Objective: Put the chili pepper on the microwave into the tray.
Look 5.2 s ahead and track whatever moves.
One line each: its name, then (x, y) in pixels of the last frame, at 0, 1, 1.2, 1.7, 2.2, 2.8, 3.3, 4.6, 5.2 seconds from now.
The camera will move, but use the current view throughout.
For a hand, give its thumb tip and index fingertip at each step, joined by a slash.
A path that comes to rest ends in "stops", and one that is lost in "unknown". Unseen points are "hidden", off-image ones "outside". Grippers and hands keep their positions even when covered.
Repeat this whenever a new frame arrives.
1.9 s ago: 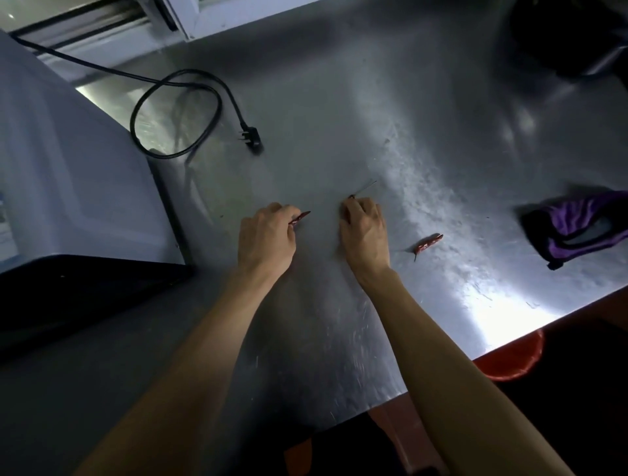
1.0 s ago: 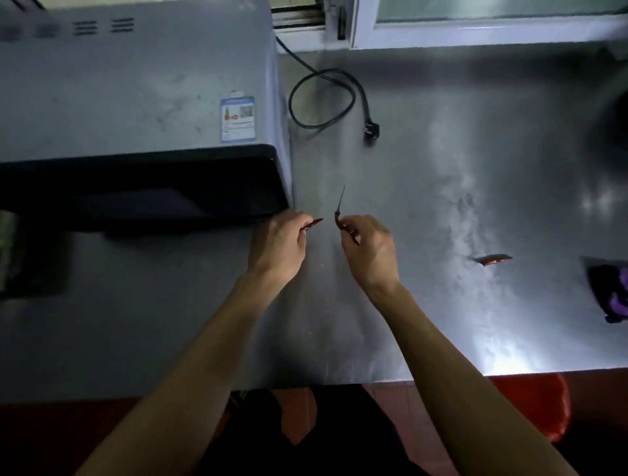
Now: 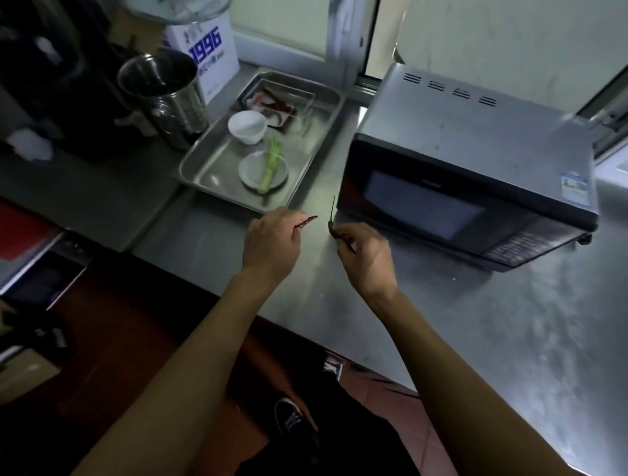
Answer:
dried red chili pepper: (306, 222) (258, 116) (258, 103) (270, 83) (273, 95) hidden hidden hidden hidden
dried red chili pepper with long stem: (339, 235) (284, 130) (278, 113) (282, 97) (279, 102) hidden hidden hidden hidden
left hand: (294, 227)/(302, 218) (248, 118)/(258, 119) (246, 107)/(257, 103) (262, 84)/(270, 82) (271, 94)/(274, 91) (263, 93)/(264, 92) (265, 125)/(269, 113) (530, 403)/(555, 377) outside
right hand: (342, 241)/(336, 233) (286, 134)/(284, 129) (281, 116)/(278, 111) (282, 100)/(280, 95) (277, 101)/(276, 101) (283, 93)/(285, 91) (276, 128)/(281, 117) (555, 466)/(578, 450) outside

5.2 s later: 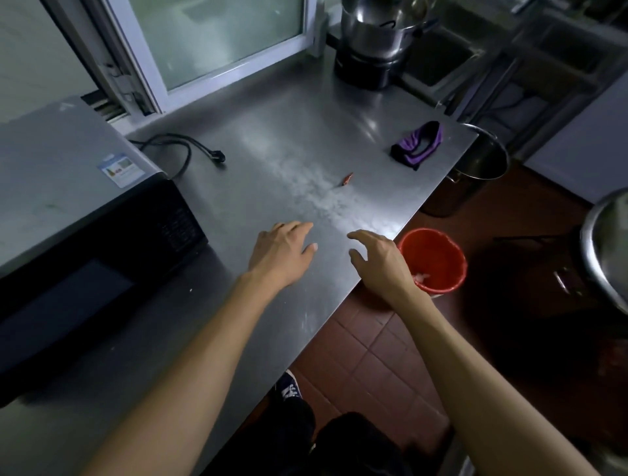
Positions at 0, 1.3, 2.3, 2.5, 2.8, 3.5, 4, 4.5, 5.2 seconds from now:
dried red chili pepper with stem: (347, 180) (344, 181) (311, 188) (282, 205) (227, 271) outside outside outside outside
left hand: (313, 241)/(307, 221) (340, 190)/(330, 184) (307, 206)/(292, 201) (281, 225)/(262, 219) (223, 310)/(194, 303) outside outside outside outside
right hand: (353, 251)/(349, 236) (351, 183)/(346, 183) (320, 187)/(316, 188) (291, 202)/(287, 204) (238, 266)/(232, 268) outside outside outside outside

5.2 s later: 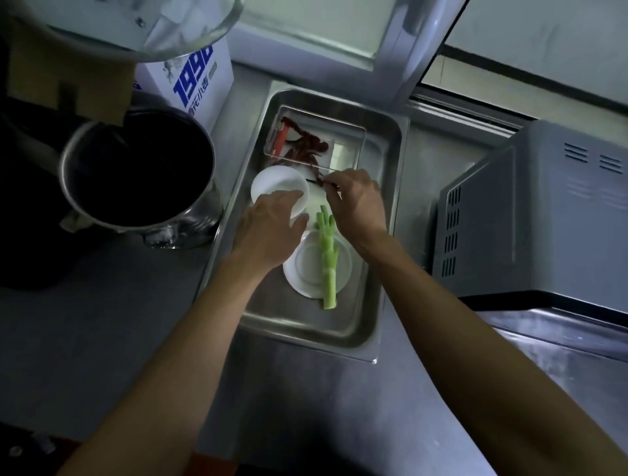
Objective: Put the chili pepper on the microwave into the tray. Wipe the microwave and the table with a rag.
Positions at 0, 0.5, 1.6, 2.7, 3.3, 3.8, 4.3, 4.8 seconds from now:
dried red chili pepper with stem: (321, 182) (307, 144) hidden hidden hidden hidden hidden hidden
left hand: (305, 215)/(297, 193) (296, 178)/(291, 162) (328, 233)/(323, 208) outside outside outside outside outside
right hand: (334, 186)/(330, 188) (313, 145)/(310, 149) (360, 226)/(359, 212) outside outside outside outside outside

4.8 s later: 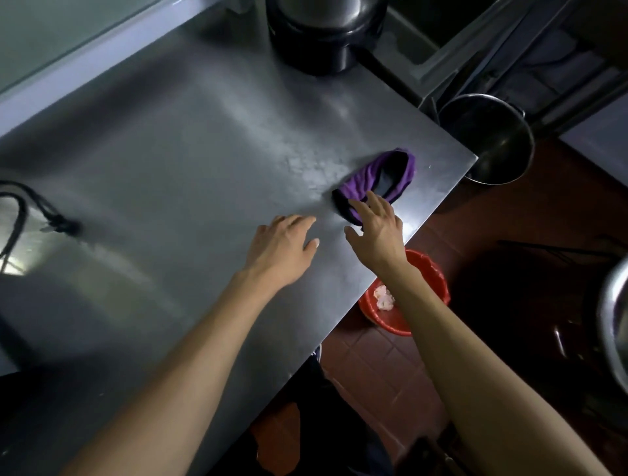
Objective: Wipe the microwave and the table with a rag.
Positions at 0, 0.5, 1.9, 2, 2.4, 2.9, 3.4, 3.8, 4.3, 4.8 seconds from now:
purple rag with black trim: (376, 183) (377, 178) (81, 319) (15, 368) outside outside outside outside outside outside
left hand: (314, 236)/(310, 214) (330, 221)/(325, 204) (27, 422)/(9, 389) outside outside outside outside outside outside outside
right hand: (347, 228)/(355, 199) (348, 208)/(359, 173) (110, 351)/(69, 324) (58, 399)/(1, 378) outside outside outside outside outside outside

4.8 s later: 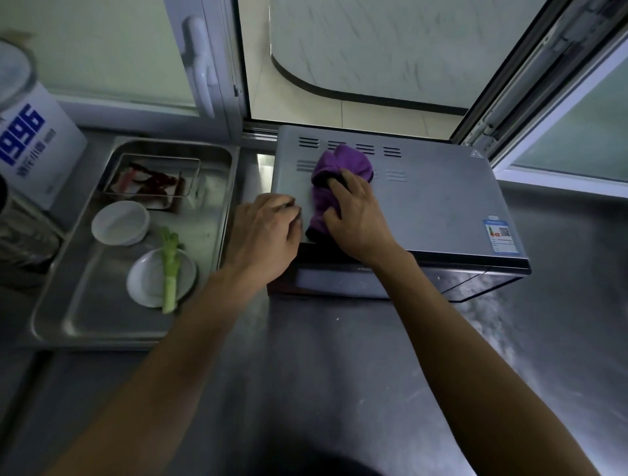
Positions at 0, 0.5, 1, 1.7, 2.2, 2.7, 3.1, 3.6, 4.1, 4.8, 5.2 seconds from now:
purple rag with black trim: (337, 182) (441, 193) (489, 195) (377, 174) (299, 172) (371, 189) (474, 208) (497, 233) (484, 251) (456, 268) (497, 272)
left hand: (295, 219)/(292, 216) (397, 224)/(391, 208) (438, 235)/(432, 225) (311, 219)/(308, 207) (260, 224)/(263, 216) (326, 229)/(325, 211) (417, 252)/(414, 237) (423, 274)/(421, 253) (399, 273)/(405, 252) (384, 264)/(399, 249) (435, 264)/(443, 252)
right hand: (329, 209)/(329, 184) (437, 219)/(430, 198) (483, 218)/(477, 195) (367, 191)/(367, 165) (291, 195)/(291, 169) (367, 216)/(363, 192) (470, 232)/(459, 211) (477, 254)/(484, 233) (450, 276)/(478, 254) (413, 276)/(450, 268) (465, 270)/(499, 274)

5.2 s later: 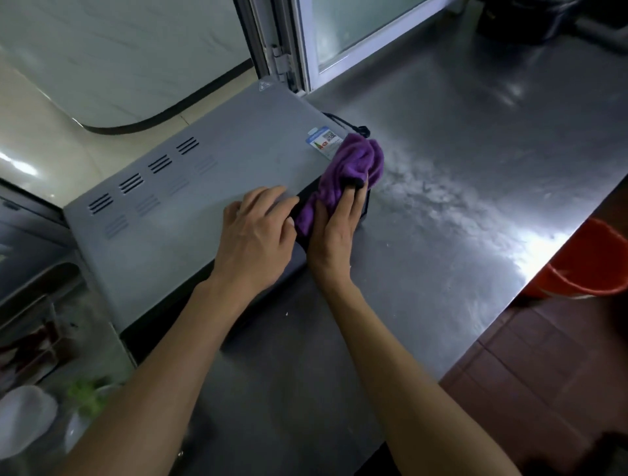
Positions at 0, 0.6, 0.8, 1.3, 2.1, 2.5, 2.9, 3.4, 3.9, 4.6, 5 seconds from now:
purple rag with black trim: (345, 177) (343, 189) (310, 214) (200, 303) (295, 239) (345, 199) (321, 227) (253, 294) (243, 308) (352, 215) (339, 232)
left hand: (285, 217)/(289, 199) (271, 232)/(279, 210) (221, 264)/(235, 241) (111, 342)/(142, 307) (235, 258)/(245, 236) (279, 223)/(285, 203) (263, 251)/(269, 221) (182, 356)/(194, 328) (184, 377)/(193, 349) (288, 304)/(289, 279) (297, 302)/(298, 278)
right hand: (320, 197)/(350, 176) (316, 204)/(342, 185) (281, 231)/(308, 211) (163, 330)/(204, 297) (263, 259)/(280, 242) (324, 210)/(334, 198) (298, 238)/(307, 228) (225, 310)/(240, 293) (215, 327)/(235, 305) (331, 227)/(342, 217) (322, 245)/(331, 239)

